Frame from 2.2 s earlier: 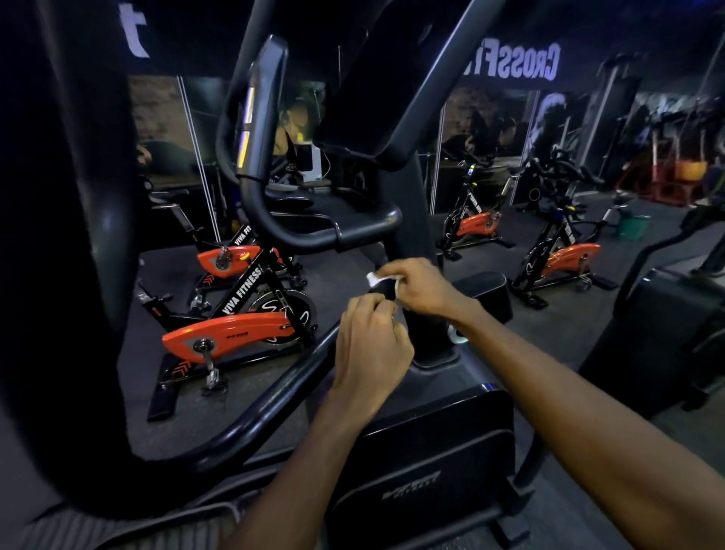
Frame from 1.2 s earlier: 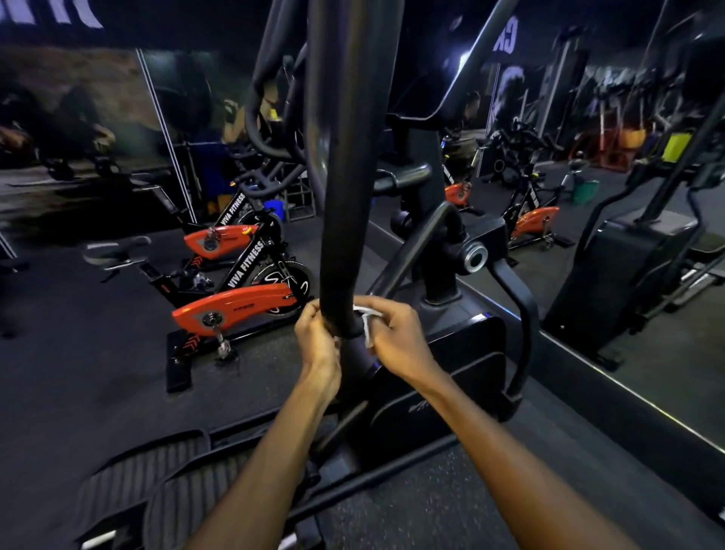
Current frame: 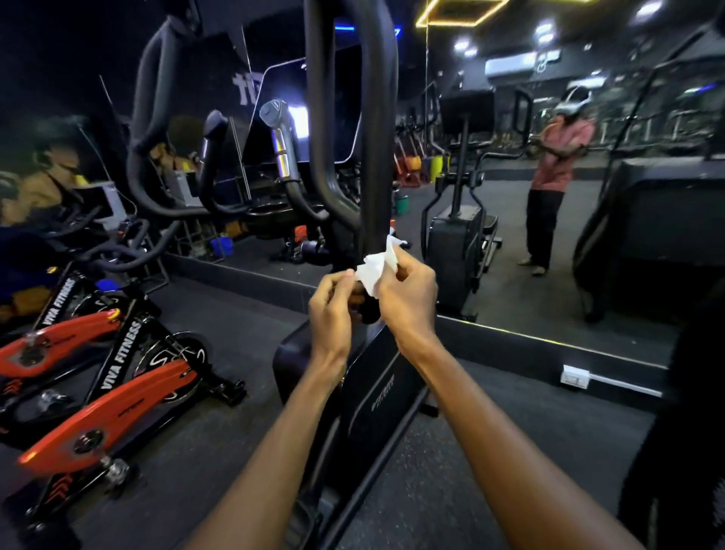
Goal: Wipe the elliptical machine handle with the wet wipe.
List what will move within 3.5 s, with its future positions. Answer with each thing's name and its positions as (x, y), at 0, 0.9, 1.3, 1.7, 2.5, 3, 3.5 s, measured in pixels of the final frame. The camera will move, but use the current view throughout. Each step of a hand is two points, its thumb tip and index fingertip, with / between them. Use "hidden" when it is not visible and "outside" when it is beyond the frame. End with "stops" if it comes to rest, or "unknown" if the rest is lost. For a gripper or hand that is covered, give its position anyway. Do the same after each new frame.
white wet wipe: (376, 266) (377, 238) (383, 245) (376, 295) (365, 323) (368, 316) (357, 304)
left hand: (355, 274)/(363, 276) (359, 233)/(376, 243) (365, 247)/(379, 247) (365, 290)/(378, 277) (370, 313)/(377, 299) (364, 322)/(357, 306) (369, 300)/(372, 295)
right hand: (382, 267)/(373, 270) (384, 242)/(391, 232) (401, 246)/(397, 235) (392, 259)/(383, 257) (394, 276)/(387, 277) (375, 276)/(380, 285) (375, 280)/(374, 288)

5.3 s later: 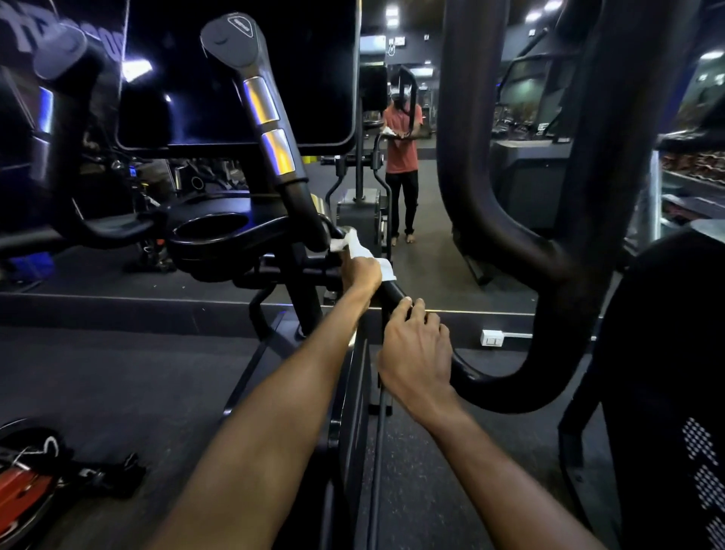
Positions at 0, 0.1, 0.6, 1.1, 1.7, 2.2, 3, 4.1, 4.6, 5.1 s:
white wet wipe: (364, 252) (366, 247) (354, 241) (361, 264) (434, 331) (551, 331) (597, 197) outside outside outside
left hand: (371, 261)/(370, 243) (372, 265)/(367, 241) (356, 249)/(363, 238) (377, 270)/(379, 264) (450, 353)/(463, 351) (596, 326)/(574, 334) (620, 227)/(579, 188) outside outside outside
right hand: (400, 338)/(413, 298) (400, 332)/(413, 291) (400, 319)/(410, 282) (398, 316)/(401, 290) (474, 358)/(470, 340) (666, 311)/(692, 299) (680, 223)/(687, 210) (670, 87)/(668, 73) (649, 89)/(640, 86) outside

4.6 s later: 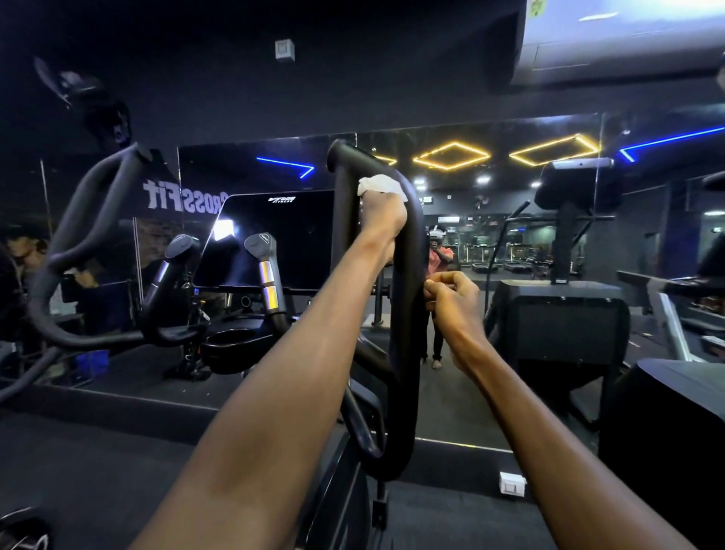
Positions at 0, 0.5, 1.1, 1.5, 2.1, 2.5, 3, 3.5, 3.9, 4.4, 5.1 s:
white wet wipe: (382, 186) (374, 226) (330, 218) (335, 220) (333, 255) (327, 297) (355, 364) (352, 358) (331, 346) (371, 377) (367, 334)
left hand: (398, 195)/(407, 185) (374, 238)/(373, 245) (327, 240)/(331, 227) (324, 249)/(329, 239) (312, 248)/(330, 255) (307, 268)/(333, 280) (318, 298)/(336, 304) (328, 331)/(334, 336) (326, 345)/(327, 346) (369, 371)/(372, 364) (311, 314)/(364, 320)
right hand: (430, 283)/(425, 281) (372, 228)/(372, 210) (339, 219)/(335, 216) (346, 219)/(338, 216) (345, 270)/(340, 263) (339, 302)/(335, 299) (375, 374)/(369, 375) (368, 362)/(353, 350) (347, 344)/(345, 328) (386, 294)/(387, 278) (390, 287)/(391, 274)

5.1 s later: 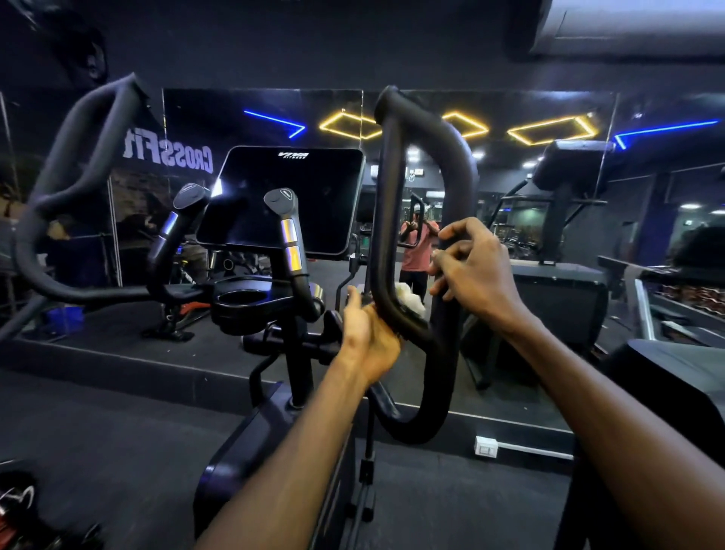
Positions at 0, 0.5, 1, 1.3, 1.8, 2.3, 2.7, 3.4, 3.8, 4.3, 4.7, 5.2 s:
white wet wipe: (406, 299) (384, 269) (374, 212) (376, 178) (377, 152) (369, 110) (374, 89) (378, 128) (386, 227) (298, 379) outside hidden
left hand: (345, 277)/(404, 285) (351, 236)/(396, 257) (369, 232)/(370, 211) (371, 196)/(369, 173) (378, 150)/(393, 160) (374, 121)/(376, 112) (371, 109)/(370, 91) (372, 143)/(381, 147) (379, 235)/(395, 229) (313, 365)/(304, 360) outside unknown
right hand: (438, 252)/(442, 238) (429, 228)/(427, 224) (441, 213)/(456, 166) (442, 215)/(454, 169) (450, 212)/(456, 163) (445, 218)/(455, 167) (441, 217)/(454, 170) (448, 221)/(451, 178) (397, 233)/(391, 220) (306, 365)/(316, 365) outside unknown

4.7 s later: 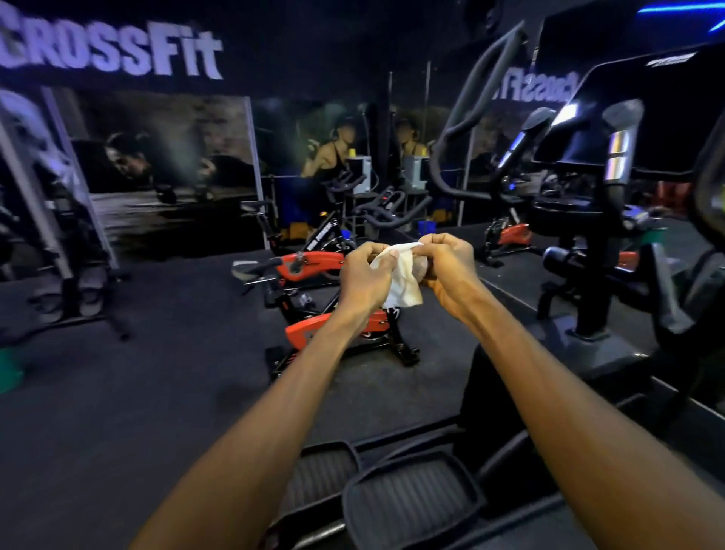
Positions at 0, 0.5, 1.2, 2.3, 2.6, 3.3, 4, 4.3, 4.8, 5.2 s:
white wet wipe: (401, 276) (178, 318) (105, 269) (220, 201) (271, 188) (369, 169) (447, 117) (458, 115) (460, 113) (470, 105)
left hand: (391, 253)/(394, 256) (155, 293)/(147, 294) (86, 238)/(93, 251) (219, 181)/(219, 188) (270, 172)/(271, 175) (370, 153)/(371, 154) (438, 123)/(440, 119) (447, 113)/(447, 113) (452, 102)/(453, 102) (453, 97)/(457, 90)
right hand: (414, 257)/(416, 248) (182, 291)/(180, 295) (111, 246)/(109, 250) (221, 191)/(226, 195) (274, 180)/(276, 182) (371, 157)/(372, 158) (440, 127)/(450, 122) (449, 131)/(460, 119) (454, 125)/(463, 115) (462, 115)/(474, 105)

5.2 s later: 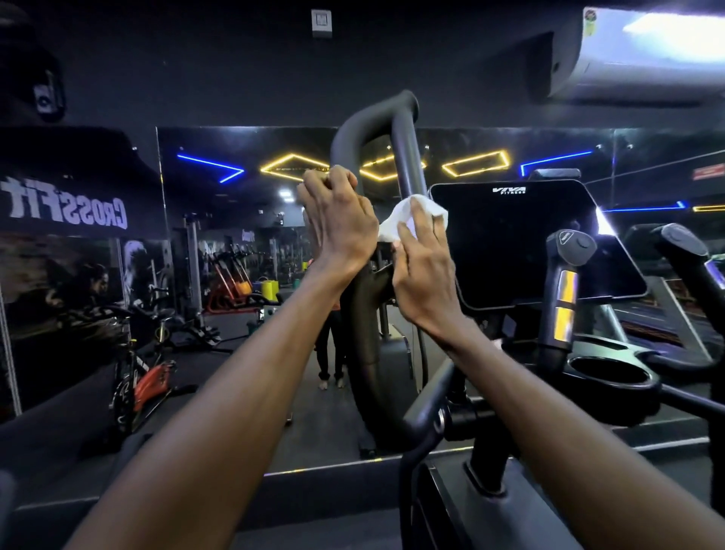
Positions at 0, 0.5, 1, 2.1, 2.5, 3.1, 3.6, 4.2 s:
white wet wipe: (410, 218) (409, 209) (403, 153) (408, 110) (379, 93) (370, 106) (397, 96) (414, 119)
left hand: (345, 198)/(347, 184) (350, 180)/(355, 162) (354, 167)/(355, 147) (359, 144)/(353, 117) (356, 142)/(351, 116) (346, 135)/(341, 113) (341, 136)/(344, 114) (343, 132)/(350, 118)
right hand: (403, 240)/(405, 219) (407, 225)/(408, 187) (405, 174)/(409, 141) (391, 137)/(397, 112) (376, 116)/(369, 106) (369, 129)/(359, 111) (397, 130)/(402, 122) (403, 105)/(389, 120)

